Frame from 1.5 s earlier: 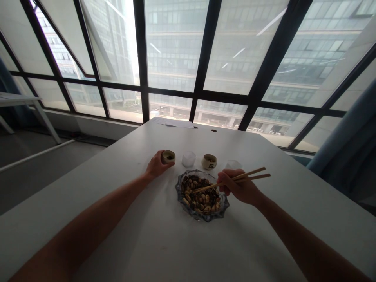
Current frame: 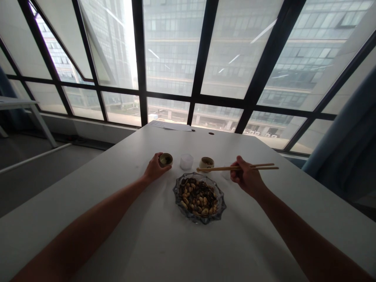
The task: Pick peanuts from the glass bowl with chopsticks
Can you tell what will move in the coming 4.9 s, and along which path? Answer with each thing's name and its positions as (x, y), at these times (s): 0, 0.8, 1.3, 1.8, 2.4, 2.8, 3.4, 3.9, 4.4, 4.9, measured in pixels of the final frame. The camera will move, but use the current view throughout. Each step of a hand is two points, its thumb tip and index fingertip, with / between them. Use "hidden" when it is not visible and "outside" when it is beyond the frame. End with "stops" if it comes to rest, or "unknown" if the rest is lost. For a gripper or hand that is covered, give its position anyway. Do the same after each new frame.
wooden chopsticks: (238, 168) (263, 164) (261, 166) (263, 165) (249, 174) (245, 176) (240, 172) (228, 181) (231, 173) (244, 167)
ceramic cup with black character: (206, 164) (210, 165) (215, 160) (213, 163) (209, 167) stops
peanut: (199, 169) (219, 159) hidden hidden hidden hidden hidden hidden hidden hidden
left hand: (170, 166)/(164, 154) (208, 168)/(205, 150) (208, 167)/(214, 153) (213, 171)/(209, 158) (210, 168)/(204, 157) (202, 160)/(197, 156) (169, 160)/(163, 151) (170, 165)/(163, 153) (170, 169)/(165, 154) (171, 164)/(163, 152)
right hand: (236, 154)/(232, 167) (260, 150)/(251, 162) (258, 152)/(248, 164) (262, 150)/(249, 166) (228, 171)/(237, 181) (227, 171)/(238, 184) (234, 160)/(231, 173) (216, 173)/(220, 187) (228, 162)/(227, 172) (241, 155)/(240, 165)

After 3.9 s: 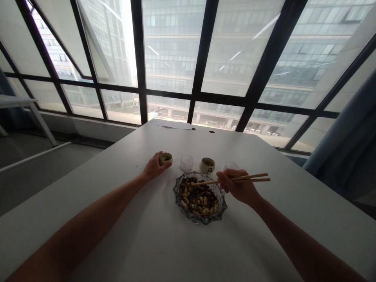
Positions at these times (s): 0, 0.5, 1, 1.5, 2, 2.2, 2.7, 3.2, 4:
wooden chopsticks: (229, 181) (231, 172) (246, 167) (292, 161) (290, 162) (277, 162) (284, 163) (244, 177) (243, 174)
left hand: (170, 163)/(163, 152) (170, 167)/(165, 153) (171, 163)/(163, 151) (237, 177)/(229, 154) (230, 171)/(240, 151) (231, 174)/(235, 151) (219, 167)/(221, 152) (173, 157)/(169, 151) (172, 162)/(168, 153)
right hand: (217, 172)/(221, 186) (229, 161)/(228, 171) (243, 154)/(241, 164) (281, 148)/(275, 160) (278, 151)/(272, 163) (267, 153)/(265, 165) (276, 146)/(267, 164) (228, 171)/(234, 183) (231, 163)/(233, 176)

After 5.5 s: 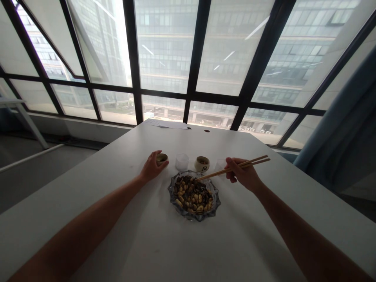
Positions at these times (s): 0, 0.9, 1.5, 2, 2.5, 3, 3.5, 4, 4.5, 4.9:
wooden chopsticks: (233, 169) (222, 176) (220, 176) (232, 165) (214, 159) (220, 173) (219, 175) (229, 173) (222, 177) (221, 175)
left hand: (167, 162)/(161, 152) (168, 164)/(159, 152) (182, 163)/(179, 148) (183, 164)/(187, 147) (186, 166)/(188, 148) (187, 162)/(183, 148) (167, 159)/(160, 149) (167, 164)/(158, 152) stops
right hand: (225, 158)/(226, 170) (224, 166)/(223, 175) (224, 164)/(222, 174) (238, 154)/(232, 164) (207, 153)/(207, 161) (210, 167)/(212, 177) (210, 168)/(212, 178) (218, 163)/(218, 176) (213, 168)/(213, 179) (220, 165)/(217, 174)

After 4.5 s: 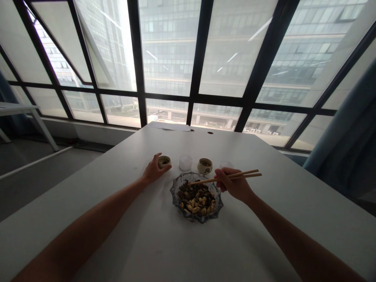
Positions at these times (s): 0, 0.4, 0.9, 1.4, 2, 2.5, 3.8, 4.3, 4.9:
wooden chopsticks: (224, 178) (224, 177) (221, 178) (222, 177) (230, 174) (240, 171) (272, 162) (265, 170) (237, 174)
left hand: (170, 165)/(162, 153) (171, 167)/(163, 151) (171, 167)/(166, 152) (171, 166)/(164, 155) (172, 162)/(165, 150) (188, 164)/(186, 150) (228, 176)/(235, 155) (209, 159)/(210, 147) (171, 151)/(169, 150)
right hand: (215, 169)/(216, 180) (223, 166)/(220, 175) (221, 168)/(219, 177) (224, 167)/(221, 176) (225, 164)/(223, 174) (230, 162)/(228, 173) (260, 151)/(259, 163) (258, 151)/(252, 172) (228, 161)/(224, 175)

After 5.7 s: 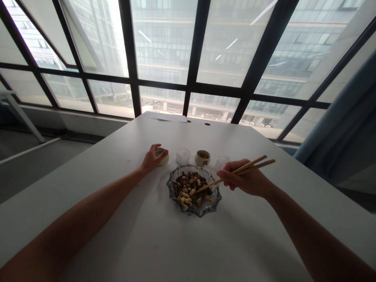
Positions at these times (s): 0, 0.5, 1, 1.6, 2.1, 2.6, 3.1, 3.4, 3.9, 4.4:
wooden chopsticks: (234, 175) (237, 178) (237, 177) (237, 179) (241, 162) (197, 156) (210, 148) (202, 150) (194, 151) (196, 151)
left hand: (167, 151)/(161, 146) (167, 151)/(161, 145) (167, 157)/(161, 145) (169, 165)/(163, 148) (172, 166)/(167, 148) (173, 167)/(169, 149) (172, 165)/(167, 149) stops
right hand: (215, 174)/(223, 183) (217, 178)/(226, 189) (218, 174)/(227, 185) (216, 179)/(226, 190) (237, 149)/(233, 162) (181, 152)/(186, 158) (199, 136)/(199, 150) (188, 143)/(196, 155) (180, 148)/(191, 156) (183, 145)/(192, 155)

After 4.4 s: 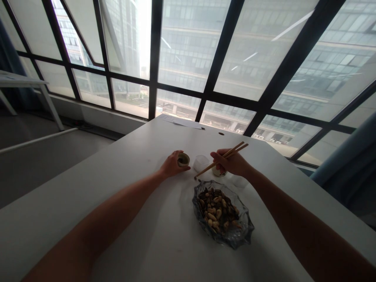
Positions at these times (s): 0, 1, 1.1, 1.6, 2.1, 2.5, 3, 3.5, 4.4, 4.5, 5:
wooden chopsticks: (221, 161) (229, 154) (229, 149) (231, 157) (226, 165) (231, 162) (226, 166) (227, 167) (239, 164) (247, 164) (270, 175)
small dark seed: (196, 179) (194, 165) (189, 153) (192, 165) (195, 179) (195, 179) (195, 179) (195, 179) (201, 169) (206, 164) (239, 169)
left hand: (189, 168)/(185, 153) (190, 168)/(185, 153) (190, 169)/(185, 153) (189, 168)/(185, 153) (189, 167)/(185, 153) (190, 168)/(185, 153) (189, 168)/(184, 153) (189, 167)/(184, 153) (188, 166)/(183, 153) (188, 165)/(182, 152) (198, 171)/(191, 171)
right hand: (209, 154)/(215, 164) (216, 146)/(217, 157) (218, 139)/(216, 151) (220, 145)/(220, 159) (214, 157)/(219, 168) (219, 154)/(222, 165) (215, 159)/(218, 169) (218, 159)/(220, 170) (234, 153)/(229, 164) (249, 152)/(240, 162) (285, 160)/(267, 172)

